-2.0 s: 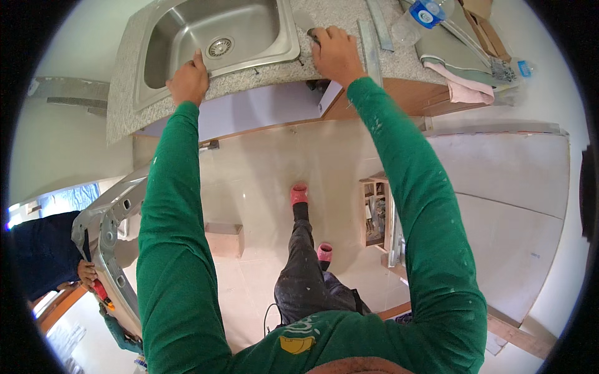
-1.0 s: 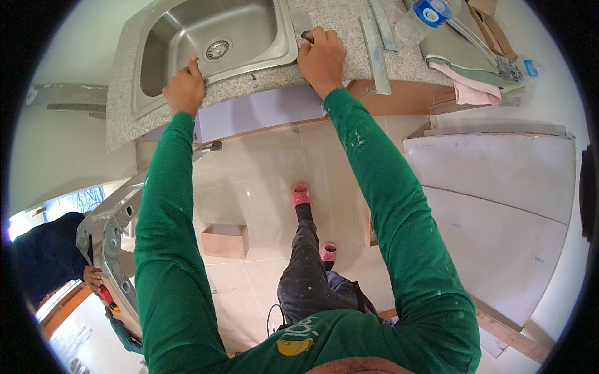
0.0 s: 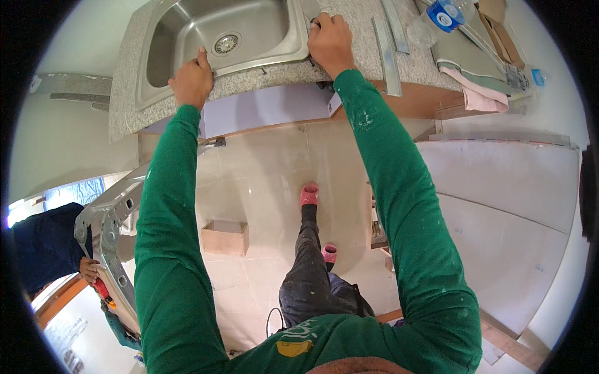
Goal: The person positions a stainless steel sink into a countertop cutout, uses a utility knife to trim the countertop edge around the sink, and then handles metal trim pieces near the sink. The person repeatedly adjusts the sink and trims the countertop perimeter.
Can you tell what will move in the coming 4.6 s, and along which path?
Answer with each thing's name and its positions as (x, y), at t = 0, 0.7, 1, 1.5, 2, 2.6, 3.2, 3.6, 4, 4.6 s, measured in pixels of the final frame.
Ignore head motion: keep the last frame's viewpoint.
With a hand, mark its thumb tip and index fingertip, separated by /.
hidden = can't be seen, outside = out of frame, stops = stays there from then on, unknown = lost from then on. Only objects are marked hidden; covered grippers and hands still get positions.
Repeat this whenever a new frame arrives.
putty knife with black and yellow handle: (315, 21) (312, 12) (306, 4) outside outside outside outside outside stops
left hand: (204, 50)/(200, 67) (204, 52)/(202, 70) (201, 54)/(199, 72) (203, 54)/(203, 76) (202, 53)/(202, 72) (202, 53)/(203, 72) (200, 58)/(205, 80) stops
right hand: (311, 25)/(315, 21) (310, 16)/(312, 12) (304, 8)/(308, 2) (306, 4)/outside (306, 0)/outside outside outside outside outside outside

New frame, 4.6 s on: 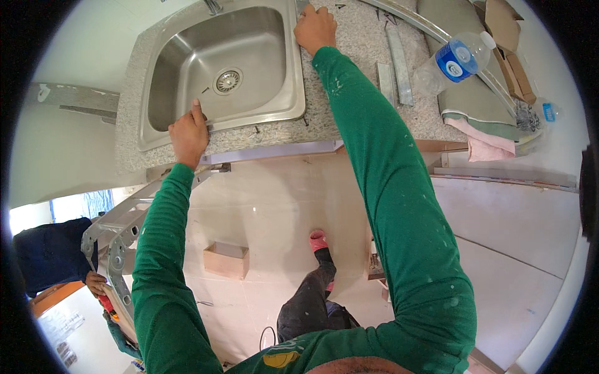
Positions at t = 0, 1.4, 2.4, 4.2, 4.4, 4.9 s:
putty knife with black and yellow handle: (303, 11) (304, 4) (311, 10) (308, 24) (308, 24) (305, 16)
left hand: (198, 102)/(203, 122) (200, 104)/(206, 125) (203, 107)/(205, 126) (199, 129)/(199, 140) (199, 129)/(199, 140) (199, 117)/(200, 130)
right hand: (304, 19)/(306, 11) (303, 11)/(307, 5) (307, 11)/(311, 12) outside outside (300, 21)/(307, 12)

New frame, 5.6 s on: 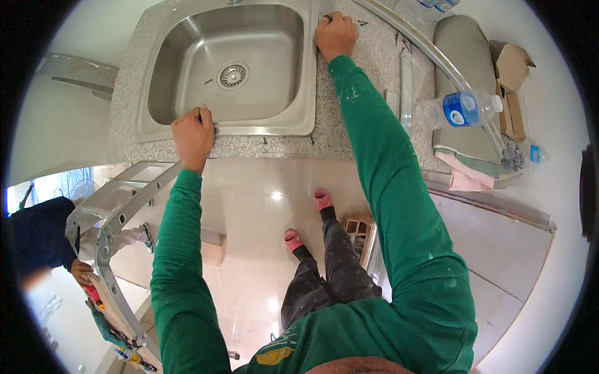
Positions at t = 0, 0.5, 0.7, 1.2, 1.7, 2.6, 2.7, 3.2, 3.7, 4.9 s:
putty knife with black and yellow handle: (328, 18) (319, 12) (330, 14) (327, 11) (331, 6) (329, 15) stops
right hand: (325, 18)/(331, 15) (319, 16)/(323, 11) (326, 15)/(333, 12) (325, 15)/(331, 11) (330, 8)/(339, 0) (329, 22)/(337, 15) (333, 29)/(341, 22) (322, 21)/(328, 14) stops

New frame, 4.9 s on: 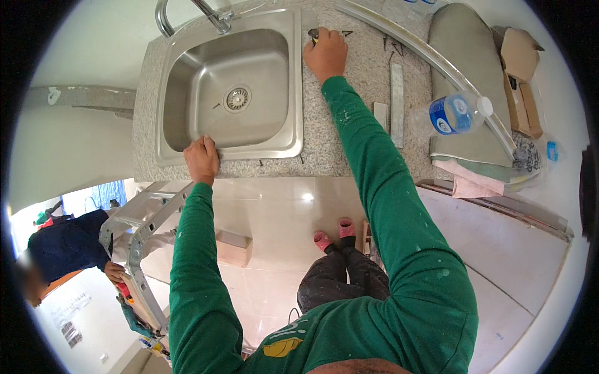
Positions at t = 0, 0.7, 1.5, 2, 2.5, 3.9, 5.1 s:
putty knife with black and yellow handle: (314, 34) (318, 33) (316, 32) (316, 31) (314, 32) (326, 35) (332, 32)
left hand: (208, 136)/(209, 145) (208, 138)/(210, 147) (207, 136)/(208, 144) (206, 135)/(207, 144) (205, 136)/(206, 144) (197, 158)/(189, 156) (296, 245)/(305, 252)
right hand: (311, 42)/(318, 30) (312, 38)/(321, 30) (312, 37)/(320, 31) (311, 35)/(319, 28) (310, 34)/(317, 29) (323, 45)/(331, 30) (332, 43)/(338, 29)

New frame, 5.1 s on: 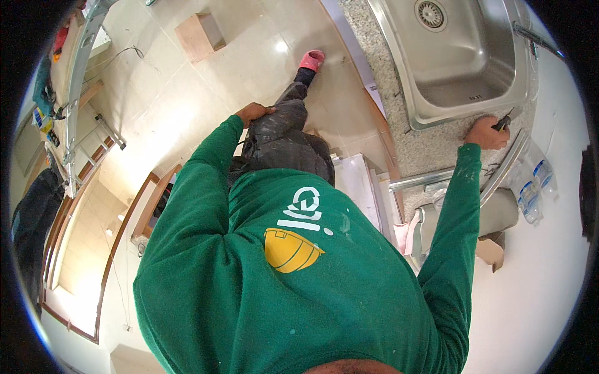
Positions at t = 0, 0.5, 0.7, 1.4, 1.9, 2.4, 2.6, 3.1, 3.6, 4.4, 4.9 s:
left hand: (276, 108)/(271, 117) (255, 115)/(249, 120) (248, 141)/(248, 145) (252, 138)/(249, 133) (253, 137)/(253, 128) (266, 132)/(271, 123) (265, 127)/(263, 122) (266, 122)/(272, 104) (269, 124)/(281, 112) (271, 141)/(271, 139) (283, 139)/(282, 136)

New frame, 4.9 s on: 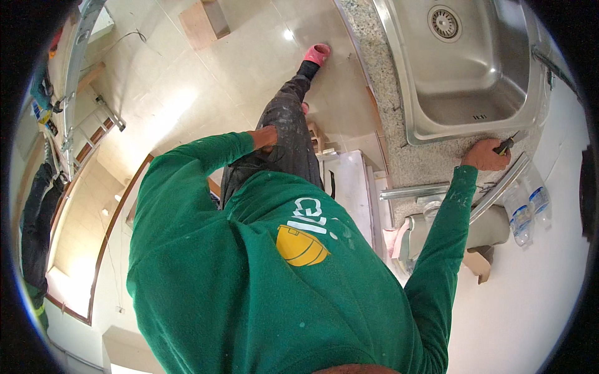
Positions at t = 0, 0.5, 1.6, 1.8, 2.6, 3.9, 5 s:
left hand: (279, 135)/(279, 131) (279, 136)/(281, 131) (266, 137)/(275, 130) (254, 148)/(266, 141) (261, 137)/(268, 121) (296, 128)/(301, 124) (258, 139)/(267, 127)

